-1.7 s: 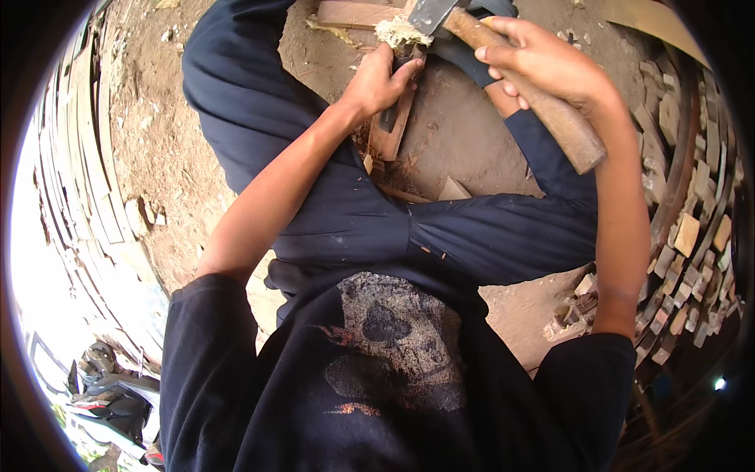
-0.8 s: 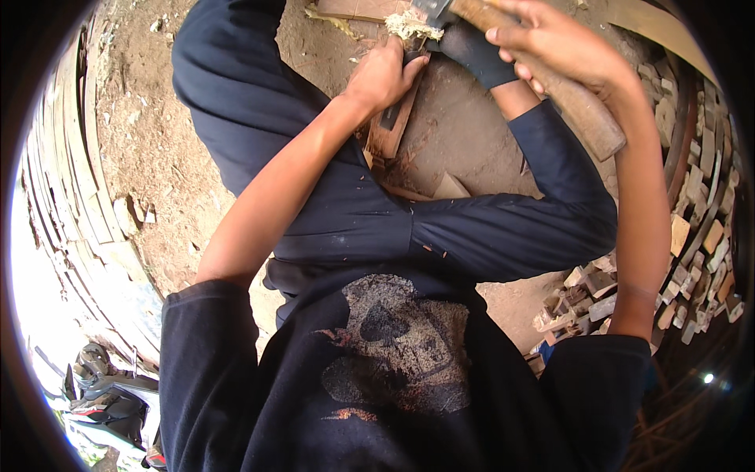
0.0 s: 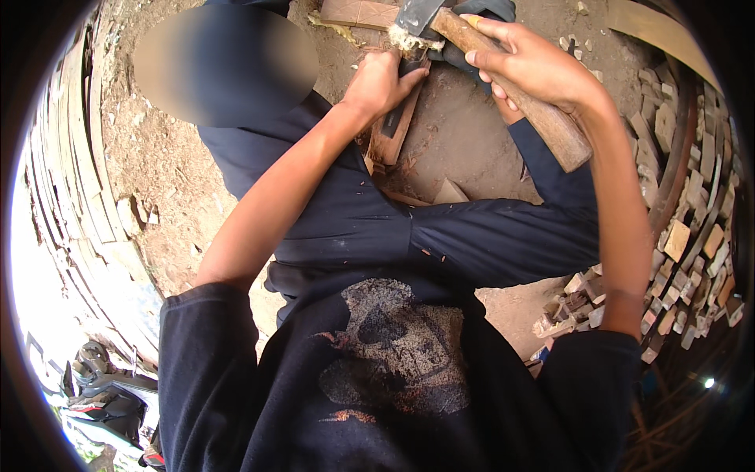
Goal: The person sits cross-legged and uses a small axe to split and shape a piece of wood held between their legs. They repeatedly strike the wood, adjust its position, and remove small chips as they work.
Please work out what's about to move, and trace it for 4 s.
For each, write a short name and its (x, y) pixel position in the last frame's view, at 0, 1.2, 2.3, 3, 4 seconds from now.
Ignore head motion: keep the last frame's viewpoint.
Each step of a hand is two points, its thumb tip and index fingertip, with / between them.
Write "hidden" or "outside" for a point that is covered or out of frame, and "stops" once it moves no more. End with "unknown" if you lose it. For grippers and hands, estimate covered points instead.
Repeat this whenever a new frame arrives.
small axe with wooden handle: (493, 64) (504, 55) (520, 40) (509, 64) (495, 75)
metal chisel with frayed handle: (402, 78) (401, 80) (399, 83) (401, 83) (399, 102)
left hand: (425, 73)/(395, 68) (424, 72)/(395, 69) (421, 72)/(395, 67) (421, 75)/(393, 70) (421, 97)/(392, 93)
right hand: (465, 54)/(458, 27) (475, 31)/(457, 13) outside (477, 37)/(467, 16) (468, 58)/(460, 28)

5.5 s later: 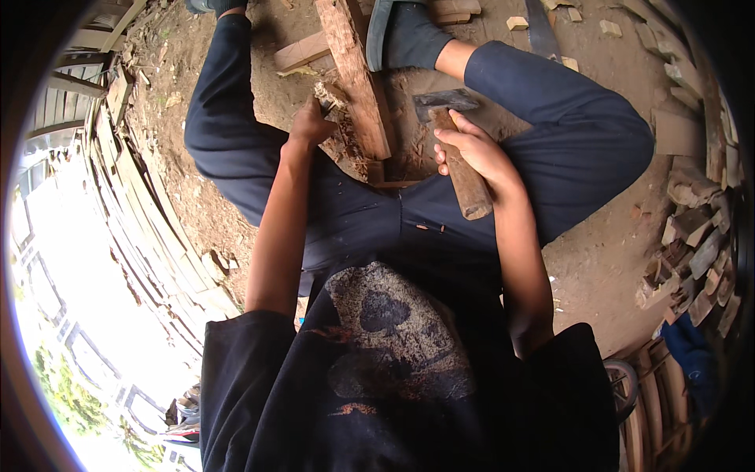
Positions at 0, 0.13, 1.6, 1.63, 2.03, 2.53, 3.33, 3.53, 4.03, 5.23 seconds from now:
small axe with wooden handle: (455, 149) (456, 149) (460, 151) (459, 150) (463, 148) (463, 148) (466, 150) (478, 122) outside outside
metal chisel with frayed handle: (323, 109) (326, 108) (358, 89) (359, 88) (353, 72) (352, 60) (360, 60) (359, 60) (370, 54) (372, 60)
left hand: (348, 126)/(323, 98) (354, 127)/(318, 98) (366, 79)/(362, 80) (368, 77)/(365, 79) (359, 57)/(360, 56) (351, 39)/(349, 36) (362, 35)/(356, 33) (361, 35)/(354, 31) (375, 33)/(364, 33) (383, 36)/(376, 35)
right hand: (436, 134)/(450, 115) (435, 133)/(449, 115) (433, 134)/(450, 114) (434, 133)/(450, 114) (437, 132)/(451, 114) (436, 131)/(450, 115) (446, 141)/(456, 117) (464, 120)/(466, 83) outside outside

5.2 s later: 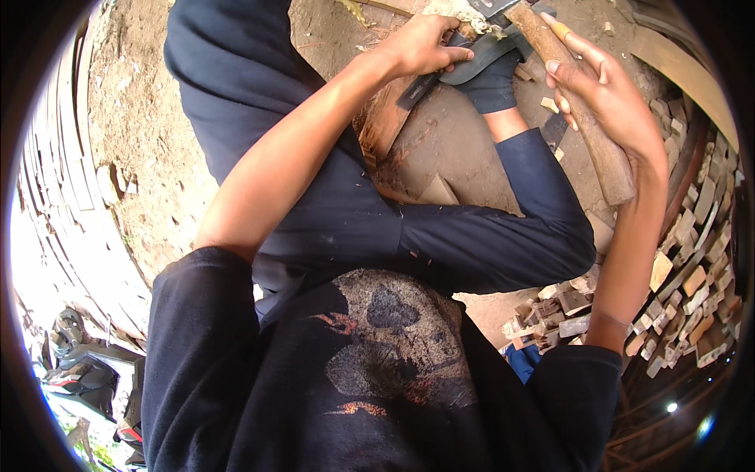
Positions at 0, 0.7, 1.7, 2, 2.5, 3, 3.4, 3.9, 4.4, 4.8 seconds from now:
small axe with wooden handle: (569, 73) (579, 61) (583, 55) (611, 17) outside (574, 3) (581, 9) (593, 13) (561, 17) (613, 22)
metal chisel with frayed handle: (439, 61) (439, 62) (406, 31) (410, 23) (418, 28) (428, 31) (418, 33) stops
left hand: (476, 57)/(462, 42) (473, 55)/(461, 40) (429, 1)/(420, 10) (442, 2)/outside (444, 1)/outside (448, 11)/(432, 6) (442, 11)/(421, 5) (441, 12)/(415, 11) stops
right hand: (554, 61)/(549, 19) (552, 48)/(547, 9) (560, 20)/outside outside outside outside outside outside outside outside

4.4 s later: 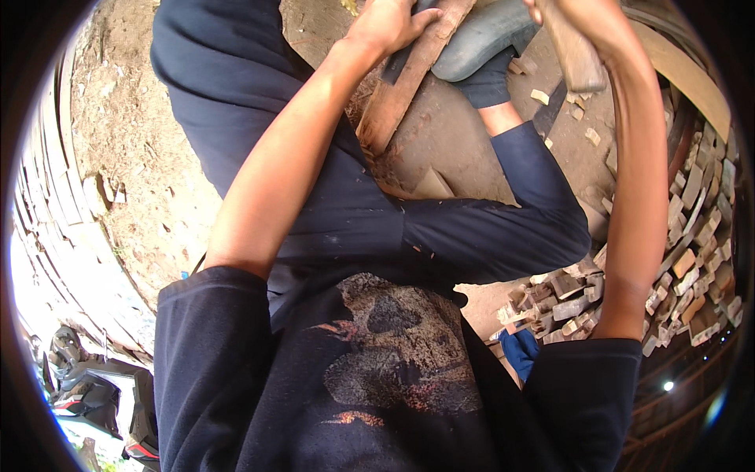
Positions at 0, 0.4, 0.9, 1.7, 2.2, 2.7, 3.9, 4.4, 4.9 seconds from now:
small axe with wooden handle: (558, 18) (608, 23) (600, 29) (565, 24) (565, 42) (556, 44) (538, 44) (548, 60) hidden
metal chisel with frayed handle: (408, 33) (407, 34) (413, 36) (411, 34) (412, 40) (406, 41) (406, 46) stops
left hand: (435, 11)/(407, 10) (436, 10)/(406, 9) (441, 16)/(412, 16) (432, 25)/(401, 29) (431, 28)/(401, 33) (427, 30)/(398, 34) (426, 35)/(395, 40) stops
right hand: outside outside outside outside (530, 5)/outside outside (516, 14)/outside (515, 6)/outside unknown

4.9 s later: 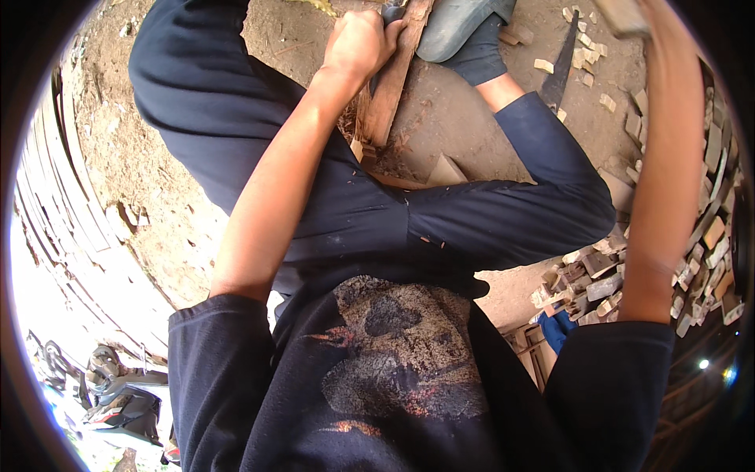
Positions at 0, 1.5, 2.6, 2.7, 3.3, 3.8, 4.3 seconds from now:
small axe with wooden handle: hidden (457, 48) (452, 159) (451, 160) (450, 155) (454, 161) (456, 161)
metal chisel with frayed handle: (385, 38) (360, 53) (316, 90) (312, 87) (255, 54) (301, 34) (329, 83)
left hand: (402, 25)/(374, 34) (392, 45)/(354, 54) (335, 104)/(339, 84) (333, 102)/(338, 86) (283, 63)/(272, 58) (349, 35)/(325, 34) (370, 101)/(336, 98)

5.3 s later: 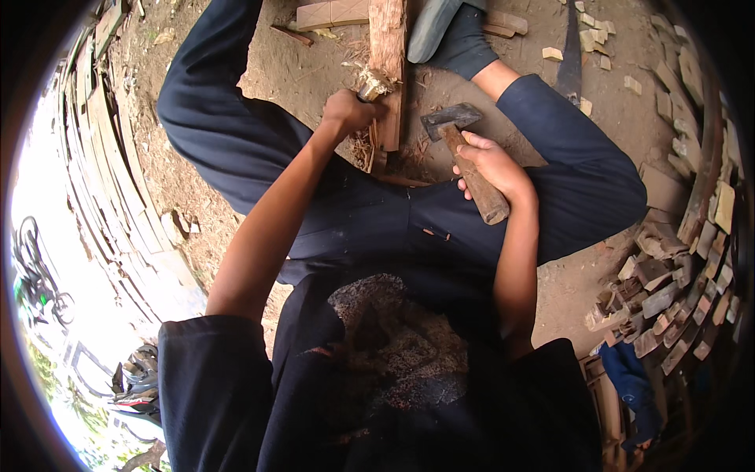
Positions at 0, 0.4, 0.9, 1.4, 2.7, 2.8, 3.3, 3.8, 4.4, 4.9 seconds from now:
small axe with wooden handle: (466, 159) (462, 153) (465, 154) (468, 151) outside outside outside outside outside outside
metal chisel with frayed handle: (359, 106) (315, 70) (327, 48) (358, 33) (400, 28) (398, 28) (390, 32) (391, 35) stops
left hand: (383, 110)/(360, 116) (322, 42)/(320, 47) (311, 12)/(323, 25) outside/(342, 3) outside outside outside/(383, 2) (406, 2)/(385, 8) (402, 1)/(380, 5) (403, 4)/(389, 10)
right hand: (457, 149)/(459, 134) (451, 146)/(458, 131) (451, 144)/(453, 144) (446, 146)/(452, 145) outside outside outside outside outside outside

